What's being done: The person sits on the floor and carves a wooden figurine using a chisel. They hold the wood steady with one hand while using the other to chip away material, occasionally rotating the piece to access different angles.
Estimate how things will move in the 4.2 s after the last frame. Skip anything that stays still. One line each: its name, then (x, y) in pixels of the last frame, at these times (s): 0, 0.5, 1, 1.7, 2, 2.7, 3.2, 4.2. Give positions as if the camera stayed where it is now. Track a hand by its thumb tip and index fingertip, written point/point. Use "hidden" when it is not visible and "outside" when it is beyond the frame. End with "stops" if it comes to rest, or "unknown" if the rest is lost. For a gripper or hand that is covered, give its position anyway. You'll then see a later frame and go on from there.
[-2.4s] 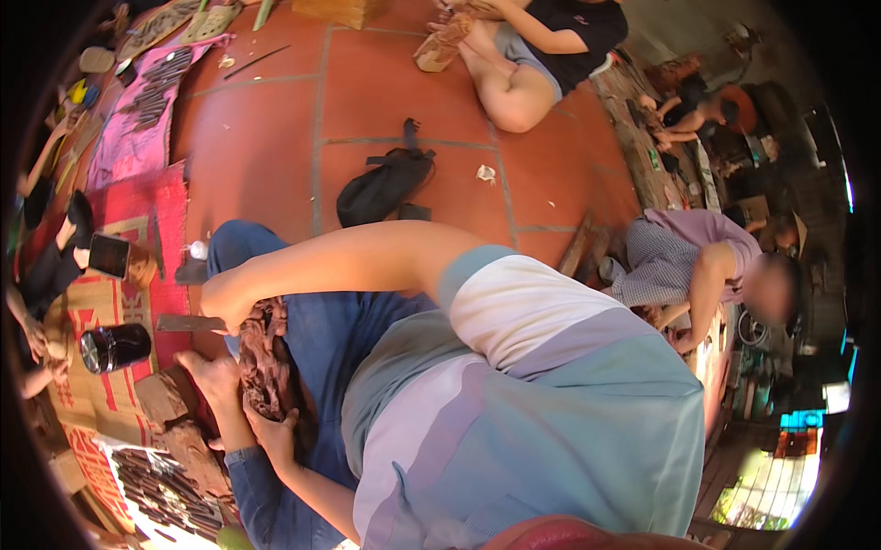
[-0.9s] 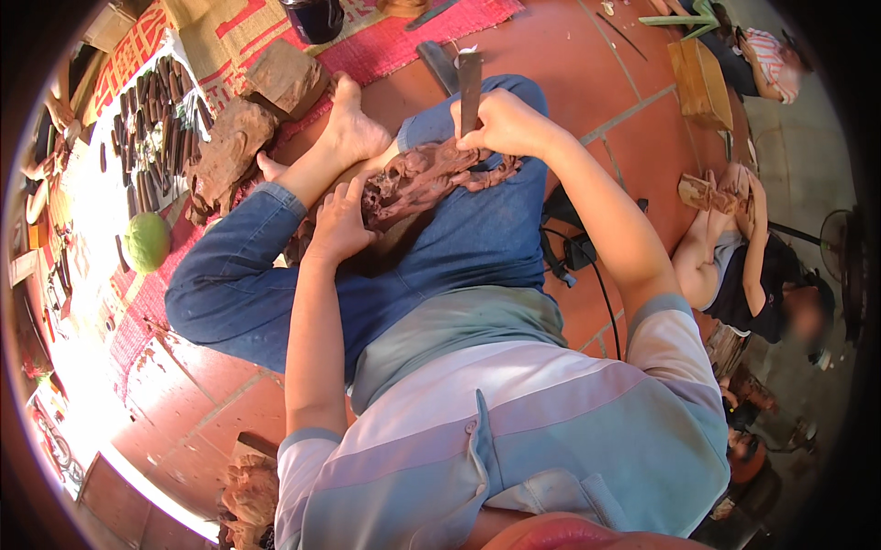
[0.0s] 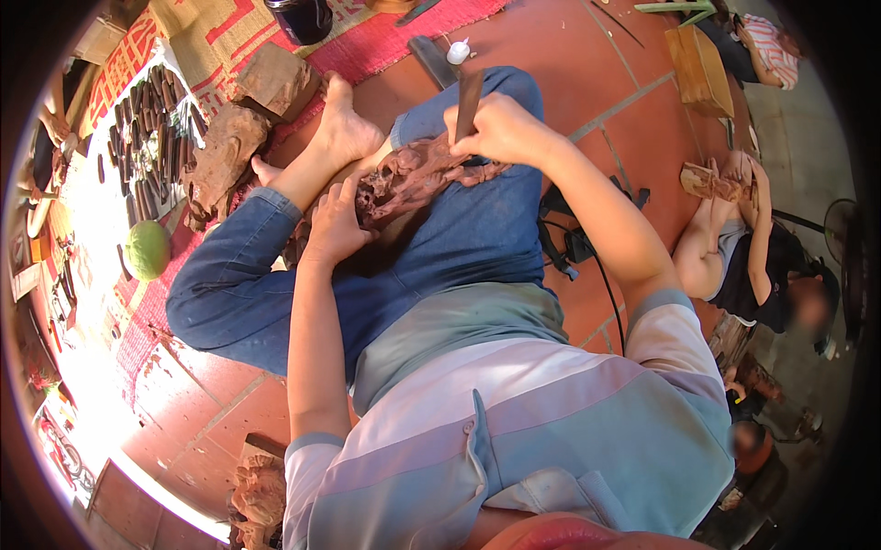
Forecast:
flat metal chisel: (467, 110) (506, 84) (499, 115) (545, 139) (527, 149) (524, 156) (534, 149) (530, 133)
carved reddish wooden figurine: (405, 181) (408, 177) (403, 179) (388, 192) stops
left hand: (372, 235)/(361, 170) (374, 236)/(360, 172) (372, 235)/(361, 171) (521, 252)/(554, 194) (545, 260)/(578, 198) (547, 267)/(574, 199) (547, 265)/(575, 194) (559, 257)/(584, 181)
right hand: (459, 146)/(462, 138) (470, 121)/(476, 119) (469, 147)/(476, 140) (507, 142)/(504, 135) (500, 151)/(499, 148) (499, 155)/(497, 155) (500, 149)/(496, 146) (499, 138)/(499, 136)

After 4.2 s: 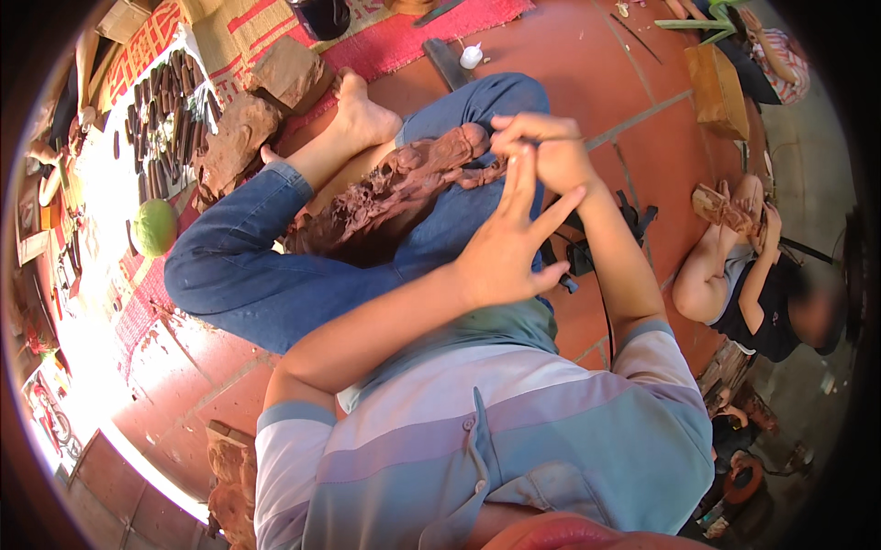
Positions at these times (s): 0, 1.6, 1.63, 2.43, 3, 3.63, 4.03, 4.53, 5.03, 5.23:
flat metal chisel: (534, 140) (522, 149) (526, 142) (523, 158) (533, 133) (524, 134) (534, 131) (496, 144) (549, 130) (537, 135)
left hand: (555, 268)/(585, 192) (543, 271)/(570, 196) (544, 269)/(571, 193) (545, 277)/(570, 198) (544, 260)/(568, 183) (542, 263)/(564, 189) (539, 261)/(562, 181) (541, 260)/(557, 180) (553, 259)/(576, 177) (552, 268)/(573, 184)
right hand: (503, 144)/(504, 142) (497, 149)/(499, 146) (497, 148)/(499, 144) (496, 152)/(496, 150) (496, 140)/(498, 138) (490, 149)/(490, 144) (494, 136)/(496, 135) (482, 154)/(484, 148) (499, 140)/(501, 135) (498, 147)/(498, 142)

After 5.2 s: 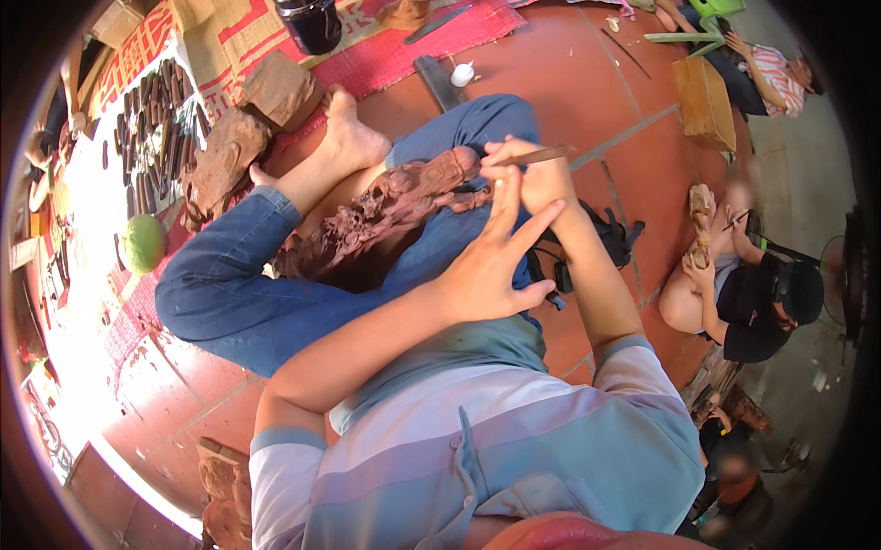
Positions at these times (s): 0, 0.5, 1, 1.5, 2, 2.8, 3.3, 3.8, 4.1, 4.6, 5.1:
flat metal chisel: (527, 158) (509, 167) (535, 141) (505, 149) (530, 125) (491, 166) (514, 187) (483, 185) (496, 200) (513, 201) (494, 191)
left hand: (541, 290)/(562, 208) (538, 294)/(560, 210) (547, 277)/(564, 181) (550, 278)/(560, 191) (549, 261)/(555, 171) (537, 283)/(545, 201) (529, 305)/(546, 217) (526, 300)/(532, 215) (520, 309)/(534, 230) (523, 321)/(526, 231) (530, 289)/(497, 195)
right hand: (487, 170)/(488, 165) (478, 171)/(481, 168) (491, 153)/(494, 147) (477, 165)/(483, 157) (483, 149)/(488, 142) (467, 179)/(467, 172) (473, 187)/(473, 176) (460, 194)/(458, 184) (464, 196)/(466, 189) (486, 189)/(480, 182) (479, 188)/(472, 181)

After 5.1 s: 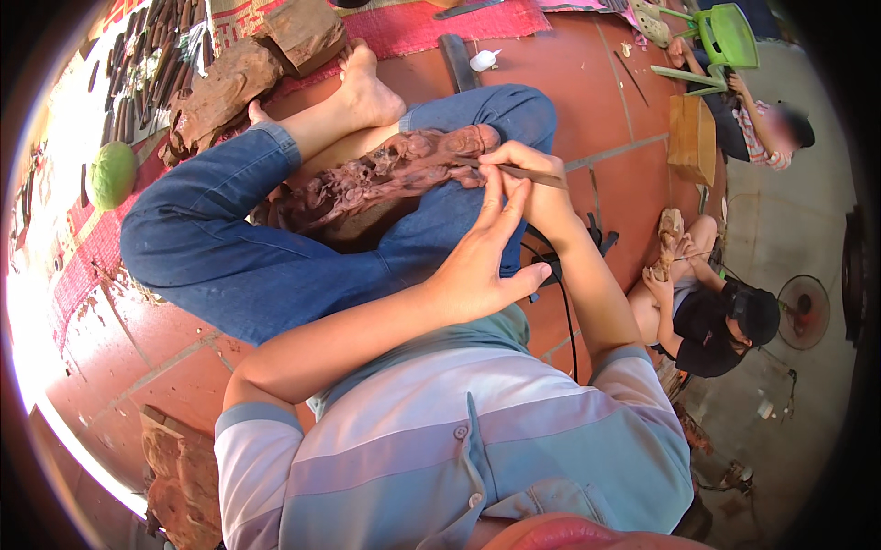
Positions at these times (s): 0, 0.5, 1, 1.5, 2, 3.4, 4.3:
flat metal chisel: (516, 172) (515, 168) (544, 179) (511, 166) (528, 167) (528, 167) (515, 157)
left hand: (541, 269)/(523, 175) (539, 269)/(558, 209) (542, 278)/(566, 223) (543, 269)/(562, 208) (551, 274)/(576, 214) (547, 277)/(573, 210) (541, 277)/(567, 205)

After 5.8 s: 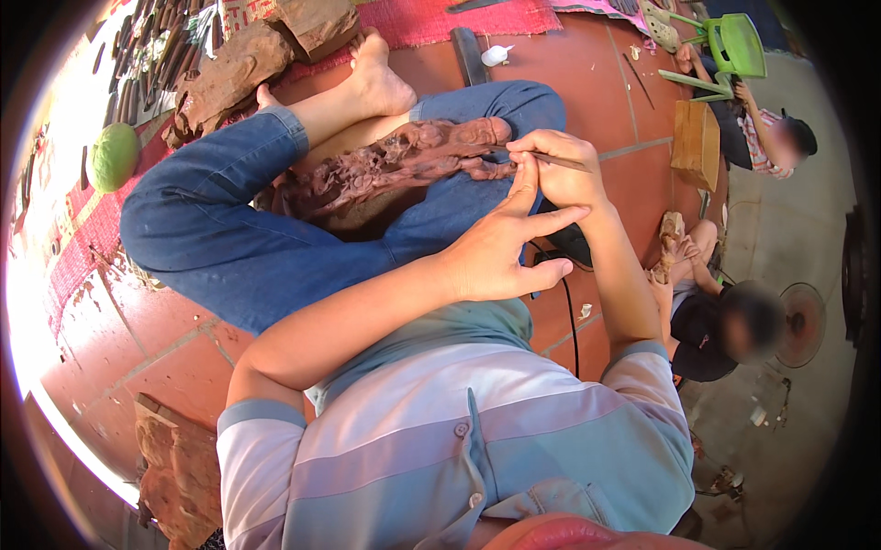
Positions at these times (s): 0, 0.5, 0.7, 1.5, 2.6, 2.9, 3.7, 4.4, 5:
flat metal chisel: (545, 158) (525, 161) (552, 165) (533, 170) (554, 160) (537, 161) (542, 167) (527, 160) (528, 154)
left hand: (550, 269)/(581, 209) (547, 271)/(579, 217) (552, 277)/(589, 224) (543, 279)/(578, 227) (554, 267)/(585, 215) (547, 265)/(577, 213) (543, 262)/(571, 213) (539, 256)/(565, 209) (541, 245)/(566, 200)

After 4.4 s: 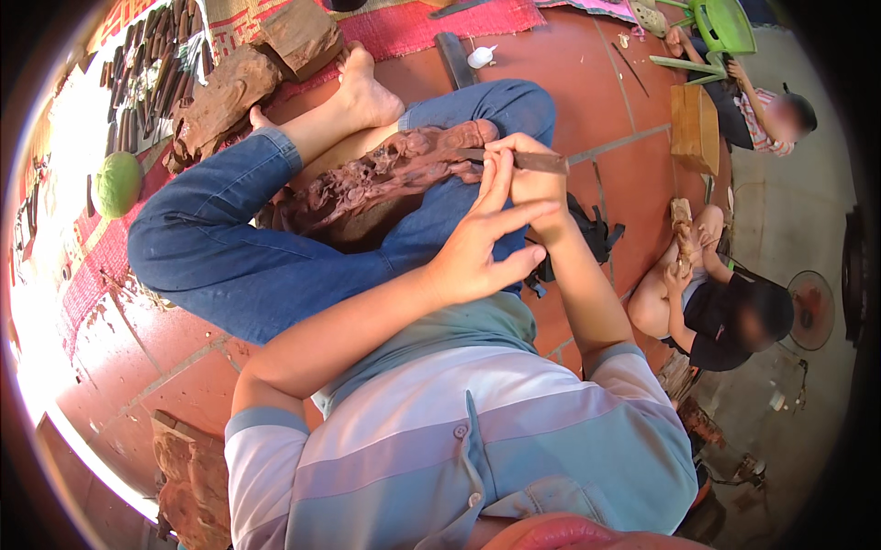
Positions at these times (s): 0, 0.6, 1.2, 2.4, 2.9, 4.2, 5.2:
flat metal chisel: (518, 159) (518, 154) (529, 139) (492, 135) (513, 133) (511, 120) (497, 113)
left hand: (534, 255)/(557, 207) (535, 244)/(558, 197) (512, 218)/(530, 170) (249, 126)/(244, 118) (275, 117)/(271, 110) stops
right hand: (500, 151)/(501, 148) (501, 144)/(500, 143) (491, 145)/(496, 138) (470, 147)/(475, 143) (477, 145)/(479, 142) (476, 140)/(479, 137) (471, 137)/(472, 137)

